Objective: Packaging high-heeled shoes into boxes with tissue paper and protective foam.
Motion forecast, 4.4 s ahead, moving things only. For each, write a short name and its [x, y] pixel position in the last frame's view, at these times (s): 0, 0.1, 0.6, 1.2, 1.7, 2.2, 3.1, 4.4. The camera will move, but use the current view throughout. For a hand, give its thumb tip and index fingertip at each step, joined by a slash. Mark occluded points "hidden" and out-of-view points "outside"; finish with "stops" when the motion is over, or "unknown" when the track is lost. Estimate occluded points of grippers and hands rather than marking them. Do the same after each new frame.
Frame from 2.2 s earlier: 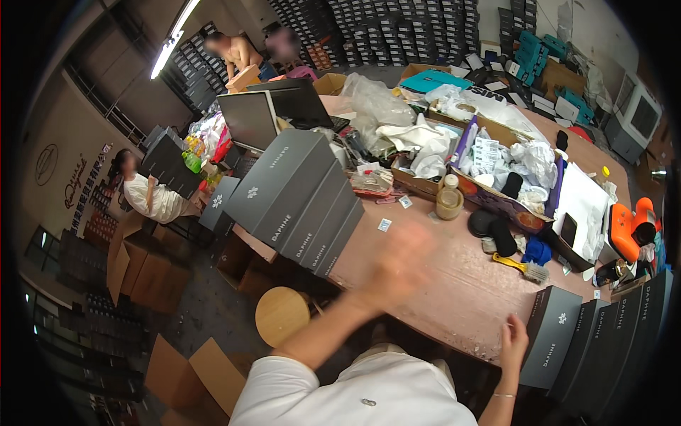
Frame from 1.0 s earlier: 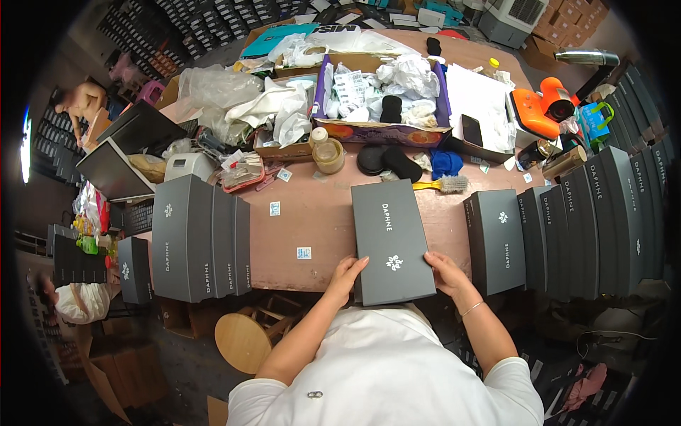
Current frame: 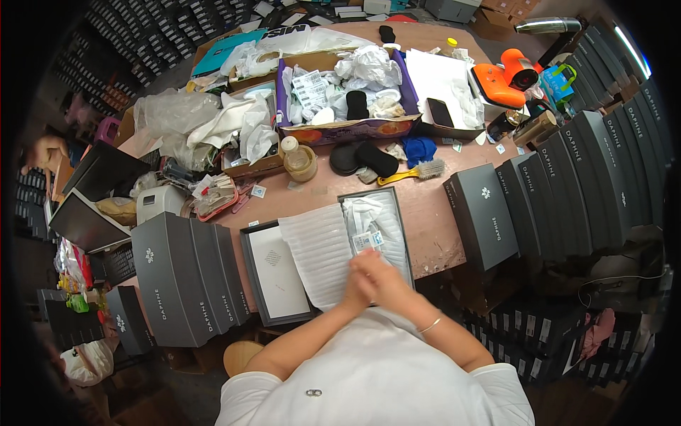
blue high-heeled sandal: hidden hidden [378, 232] [404, 253] [357, 248] [322, 258] [361, 221] [331, 243]
white tissue shoe bag: [369, 216] [369, 216] [375, 226] [395, 246] [355, 236] [322, 249] [273, 246] [249, 231]
white printed paper tag: [364, 242] [364, 242] [355, 240] [344, 237] [358, 271] stops
left hand: [380, 276]/[376, 258] [354, 275]/[345, 255] [367, 260]/[373, 252] [336, 229]/[341, 228] [360, 269]/[352, 249] [300, 256]/[304, 248] [211, 262]/[226, 249] [328, 252]/[342, 251]
right hand: [354, 284]/[351, 269] [380, 278]/[384, 263] [372, 282]/[381, 274] [435, 257]/[410, 248] [374, 270]/[362, 262] [383, 255]/[386, 245] [382, 238]/[388, 222] [332, 299]/[341, 285]

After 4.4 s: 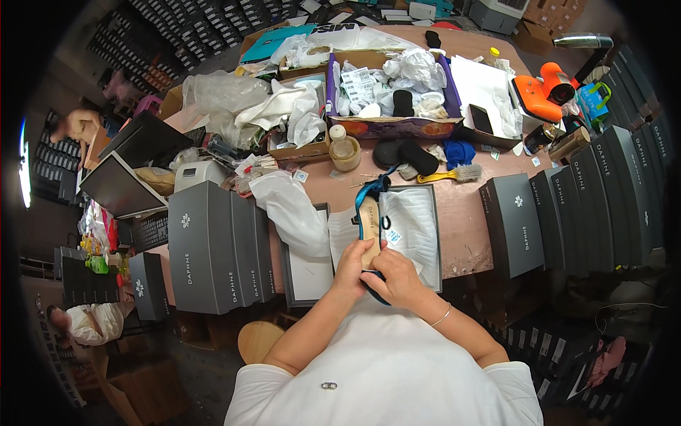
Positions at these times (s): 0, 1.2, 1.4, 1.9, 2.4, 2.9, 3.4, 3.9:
blue high-heeled sandal: [370, 229] [359, 233] [363, 235] [341, 235] [371, 252] [370, 248] [373, 249] [328, 249]
black oval sponge: [418, 158] [418, 158] [418, 158] [418, 158] [419, 155] [394, 191] [380, 244] [439, 180]
left hand: [366, 238]/[378, 239] [382, 243]/[385, 228] [387, 252]/[391, 241] [356, 255]/[359, 244] [380, 260]/[382, 252] [388, 260]/[383, 252] [388, 269]/[384, 259] [342, 245]/[340, 245]
right hand: [364, 282]/[374, 270] [412, 248]/[394, 249] [400, 263]/[393, 251] [416, 243]/[415, 228] [423, 170]/[429, 155] [412, 205]/[398, 183] [397, 255]/[379, 242] [441, 199]/[437, 181]

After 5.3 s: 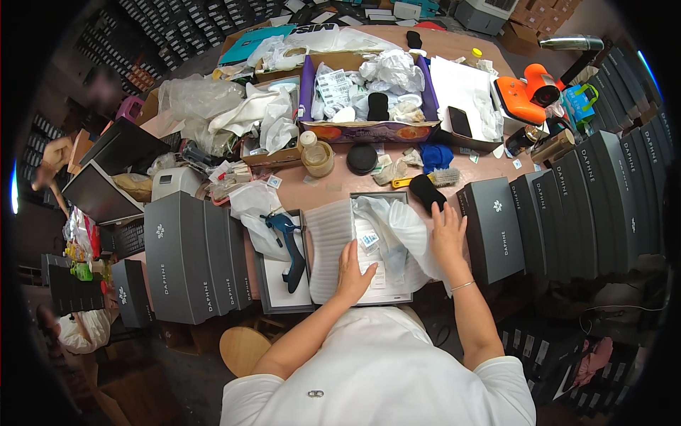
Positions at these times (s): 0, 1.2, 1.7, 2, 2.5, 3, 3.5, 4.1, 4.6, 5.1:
gray shoebox base: [382, 249] [376, 246] [362, 248] [358, 249] [358, 240] stops
white ribbed foam sheet: [330, 248] [412, 220] [363, 211] stops
blue high-heeled sandal: [390, 240] [390, 240] [390, 240] [360, 251] [357, 269] [350, 295] [340, 285] [419, 263] [413, 257] [376, 253]
white tissue shoe bag: [383, 229] [383, 229] [383, 229] [353, 231] [360, 236] [356, 231] [328, 226] [319, 193] [356, 248] [356, 248]
left hand: [374, 267]/[361, 243] [353, 258]/[349, 248] [343, 259]/[329, 244] [345, 263]/[339, 248] [354, 232]/[371, 230] [349, 251]/[360, 251] [294, 227]/[321, 216] [228, 190]/[267, 186] [375, 245]/[373, 222] [376, 265]/[361, 233]
right hand: [433, 231]/[435, 208] [411, 225]/[419, 212] [398, 234]/[402, 233] [365, 224]/[358, 196] [373, 216]/[378, 203] [369, 248]/[374, 248] [361, 282]/[365, 259] [424, 277]/[418, 261] [416, 276]/[411, 262] [381, 301]/[380, 284]

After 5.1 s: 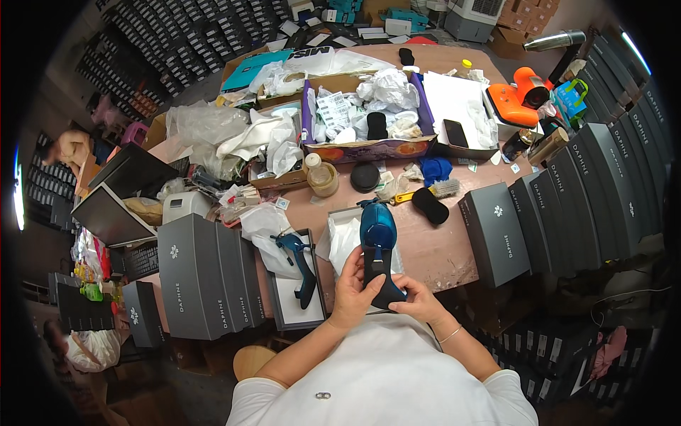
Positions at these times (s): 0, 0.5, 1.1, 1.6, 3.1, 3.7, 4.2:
blue high-heeled sandal: [378, 256] [370, 268] [340, 256] [346, 274] [355, 280] [354, 271] [348, 271]
black oval sponge: [430, 207] [423, 199] [359, 170] [376, 264] [367, 256] [374, 251] [435, 215]
left hand: [382, 275]/[367, 246] [373, 268]/[374, 263] [354, 260]/[351, 254] [364, 275]/[360, 263] [355, 283]/[364, 263] [342, 265]/[354, 249] [330, 257]/[345, 249]
right hand: [389, 310]/[388, 294] [421, 212]/[426, 193] [375, 182]/[365, 168] [392, 277]/[374, 263] [380, 266]/[367, 256] [387, 262]/[373, 251] [397, 253]/[391, 237]

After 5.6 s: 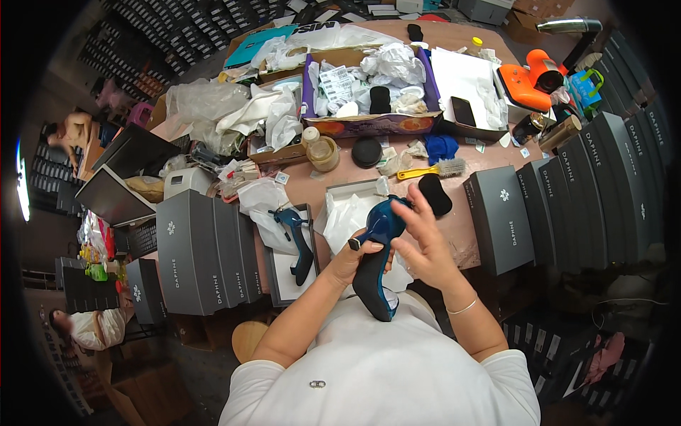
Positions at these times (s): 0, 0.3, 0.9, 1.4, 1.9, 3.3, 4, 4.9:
blue high-heeled sandal: [375, 259] [367, 263] [370, 259] [378, 259] [376, 258] [339, 236] [353, 251] [335, 249]
left hand: [378, 244]/[389, 235] [372, 243]/[384, 241] [377, 254]/[385, 250] [389, 261]/[392, 260] [387, 269]/[392, 264] [322, 219]/[333, 215] [355, 254]/[367, 247] [297, 231]/[320, 227]
right hand: [396, 239]/[395, 205] [380, 251]/[379, 220] [405, 208]/[409, 184] [407, 200]/[409, 178] [408, 206]/[406, 190] [359, 288]/[353, 243] [398, 247]/[403, 214] [375, 256]/[374, 255]

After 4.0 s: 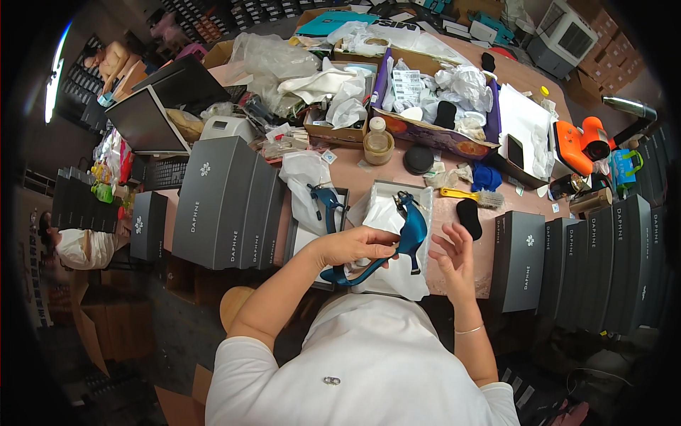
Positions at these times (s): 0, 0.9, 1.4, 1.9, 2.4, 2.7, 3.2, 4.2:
blue high-heeled sandal: [392, 248] [371, 241] [379, 258] [407, 256] [406, 247] [398, 239] [389, 231] [396, 260]
small stained cleaning cloth: [443, 179] [443, 179] [443, 179] [443, 179] [460, 171] [442, 176] [410, 164] [387, 135]
small white-capped plastic bottle: [378, 140] [378, 140] [378, 140] [378, 140] [378, 140] [378, 140] [373, 136] [387, 127]
left hand: [395, 252]/[404, 248] [339, 213]/[360, 216] [353, 222]/[375, 233] [379, 233]/[399, 236] [375, 224]/[399, 226] [360, 217]/[385, 219] [353, 214]/[375, 216] [364, 246]/[390, 240]
right hand: [435, 256]/[446, 227] [408, 259]/[407, 258] [446, 258]/[439, 250] [467, 174]/[468, 172] [485, 166]/[487, 169] [441, 168]/[443, 169] [386, 129]/[385, 124] [384, 135]/[385, 120]

